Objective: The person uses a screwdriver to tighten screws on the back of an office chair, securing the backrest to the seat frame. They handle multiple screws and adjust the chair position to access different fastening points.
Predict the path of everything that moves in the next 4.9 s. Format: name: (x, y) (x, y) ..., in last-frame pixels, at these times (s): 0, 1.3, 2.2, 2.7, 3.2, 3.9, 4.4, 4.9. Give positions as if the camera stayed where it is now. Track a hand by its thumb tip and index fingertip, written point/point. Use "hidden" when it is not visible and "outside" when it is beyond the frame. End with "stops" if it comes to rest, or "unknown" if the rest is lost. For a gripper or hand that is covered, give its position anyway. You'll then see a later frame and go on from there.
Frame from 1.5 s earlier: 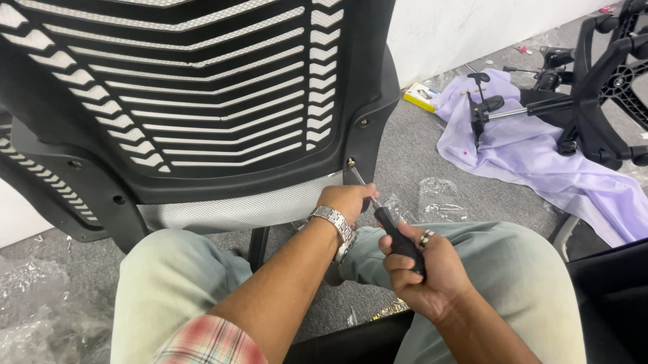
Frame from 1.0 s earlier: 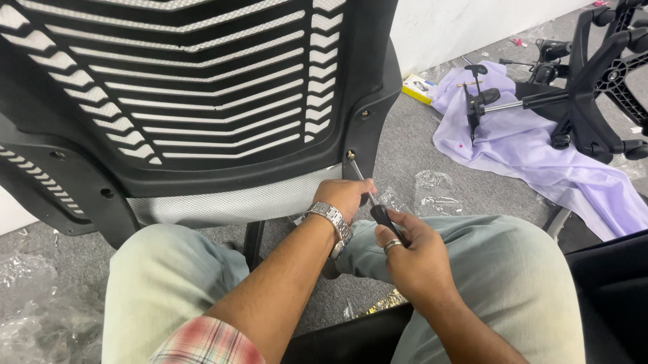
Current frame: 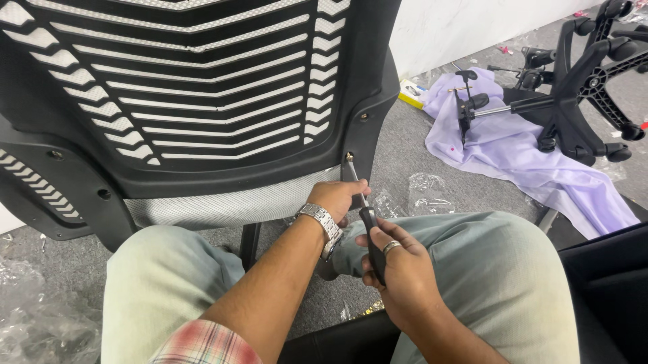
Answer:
right hand: (378, 226)/(370, 221) (363, 232)/(373, 216) (365, 227)/(361, 218) (383, 219)/(354, 215) (377, 221)/(367, 224) (371, 228)/(378, 218) (394, 215)/(365, 212) (371, 224)/(362, 219)

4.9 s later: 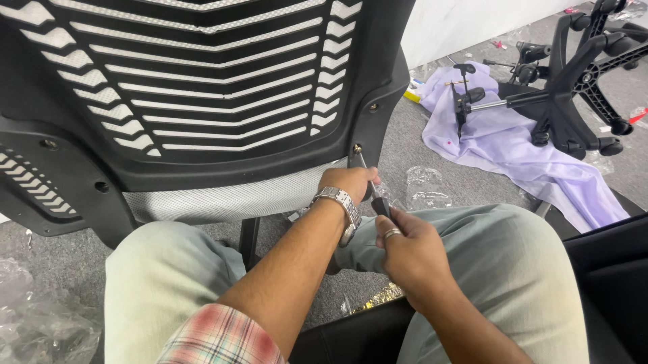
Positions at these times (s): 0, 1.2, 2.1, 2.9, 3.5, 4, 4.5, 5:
black-handled screwdriver: (382, 208) (391, 192) (389, 198) stops
left hand: (375, 170)/(377, 181) (381, 158)/(382, 169) (378, 158)/(381, 167) (375, 168)/(374, 177) (373, 165)/(373, 177) (374, 160)/(371, 173) (371, 164)/(371, 174) (378, 161)/(376, 173)
right hand: (381, 219)/(371, 214) (406, 192)/(382, 184) (402, 197)/(378, 194) (393, 210)/(383, 207) (384, 210)/(386, 206) (394, 197)/(372, 204) (373, 209)/(382, 200) (386, 207)/(372, 211)

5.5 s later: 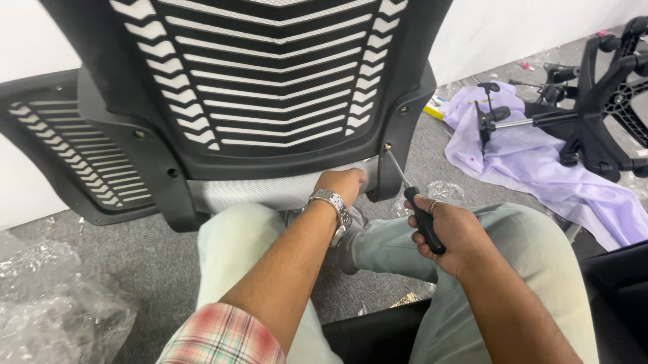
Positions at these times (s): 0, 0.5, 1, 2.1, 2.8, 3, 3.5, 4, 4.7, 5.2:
black-handled screwdriver: (416, 201) (396, 226) (380, 268) (337, 269) (311, 240) (314, 236) (314, 227) (302, 218) (292, 213) (295, 212)
black and grey office chair: (275, 123) (288, 125) (325, 129) (327, 140) (319, 130) (321, 129) (320, 127) (309, 119) stops
brass screw: (387, 148) (378, 134) stops
brass screw: hidden hidden hidden (294, 192) (288, 185) (286, 183) (282, 178) (269, 171) (257, 172) (261, 176)
left hand: (361, 175)/(357, 185) (334, 184)/(336, 179) (317, 178)/(325, 170) (294, 193)/(312, 192) (273, 179)/(290, 176) (276, 178)/(295, 180) (277, 177)/(296, 176) (266, 168)/(281, 167) (258, 167)/(271, 167) (260, 176)/(228, 174)
right hand: (420, 198)/(408, 209) (401, 227)/(386, 234) (383, 277)/(373, 283) (339, 281)/(336, 293) (310, 248)/(307, 252) (314, 241)/(310, 252) (314, 233)/(314, 247) (306, 219)/(305, 232) (289, 230)/(306, 217) (289, 223)/(304, 210)

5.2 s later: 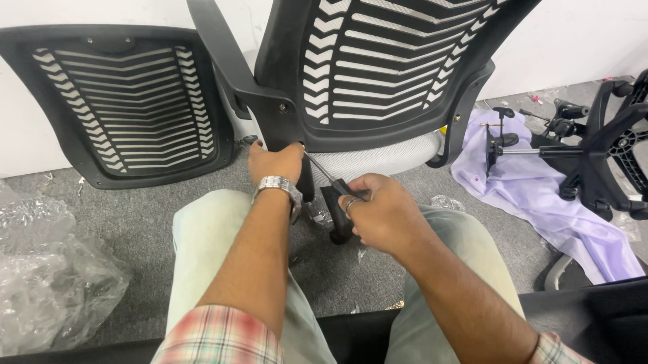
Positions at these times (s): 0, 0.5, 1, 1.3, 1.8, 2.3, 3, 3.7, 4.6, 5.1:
black-handled screwdriver: (344, 190) (359, 195) (360, 197) (367, 196) (364, 190) (365, 192) (371, 190) (373, 194) (372, 200) (374, 195)
brass screw: (303, 151) (311, 149) (317, 156) stops
left hand: (296, 152)/(259, 147) (302, 137)/(296, 144) (312, 152)/(301, 151) (314, 154)/(302, 149) (313, 153)/(301, 146) (312, 153)/(301, 147) (312, 159)/(299, 149) (300, 138)/(305, 144) (304, 139)/(306, 144) (308, 135)/(309, 141)
right hand: (341, 200)/(350, 189) (369, 189)/(358, 202) (368, 204)/(367, 205) (376, 189)/(367, 204) (371, 202)/(375, 192) (369, 200)/(372, 194) (381, 183)/(375, 195) (381, 189)/(376, 198) (383, 194)/(373, 210) (378, 209)/(382, 194)

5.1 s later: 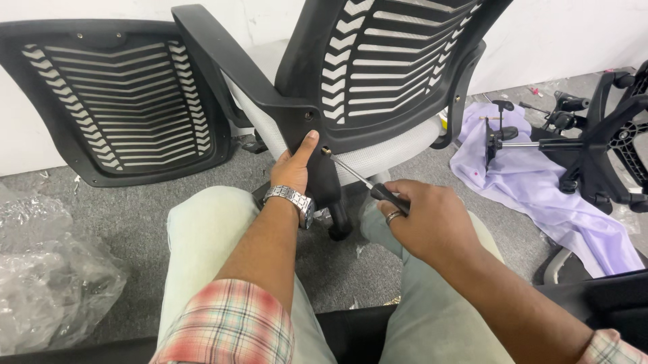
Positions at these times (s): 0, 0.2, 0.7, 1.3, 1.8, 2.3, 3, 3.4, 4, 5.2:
black-handled screwdriver: (380, 192) (380, 190) (378, 193) (373, 193) (370, 189) (367, 193) (367, 177) (366, 171) (361, 182) (350, 202)
brass screw: (327, 152) (328, 152) (326, 148) (326, 149) (327, 150) (325, 149) (316, 143) (315, 142) hidden hidden
left hand: (314, 131)/(313, 138) (317, 132)/(315, 138) (316, 128)/(314, 133) (317, 143)/(280, 166) (323, 140)/(332, 160) (322, 140)/(328, 151) (309, 138)/(325, 144) (305, 138)/(329, 147) (310, 132)/(321, 151) (284, 106)/(288, 115)
right hand: (383, 206)/(388, 191) (386, 200)/(385, 197) (396, 189)/(373, 203) (377, 198)/(374, 201) (374, 206)/(378, 193) (380, 188)/(361, 190) (378, 170)/(362, 183) (369, 187)/(368, 162) (368, 201)/(366, 177) (365, 208)/(355, 207)

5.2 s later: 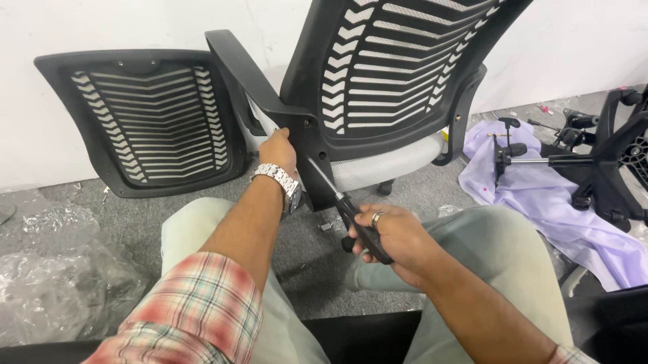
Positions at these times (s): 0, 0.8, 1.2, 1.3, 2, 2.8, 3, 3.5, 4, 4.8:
black-handled screwdriver: (348, 210) (358, 232) (354, 236) (349, 230) (305, 185) (314, 187) (327, 188) (326, 186) stops
black and grey office chair: (364, 111) (384, 112) (414, 131) stops
left hand: (284, 127)/(289, 134) (369, 141)/(355, 147) (309, 146)/(317, 165) (299, 151)/(309, 170) (244, 158)/(253, 159) (253, 159)/(264, 171) (269, 167)/(278, 178) (290, 171)/(296, 177) (303, 173)/(304, 174) (305, 171)/(307, 177)
right hand: (362, 215)/(354, 215) (348, 229)/(347, 239) (341, 228)/(337, 238) (338, 224)/(335, 233) (289, 173)/(292, 186) (297, 185)/(299, 187) (313, 186)/(319, 193) (314, 186)/(314, 188) (317, 184)/(319, 184) (309, 182)/(314, 183)

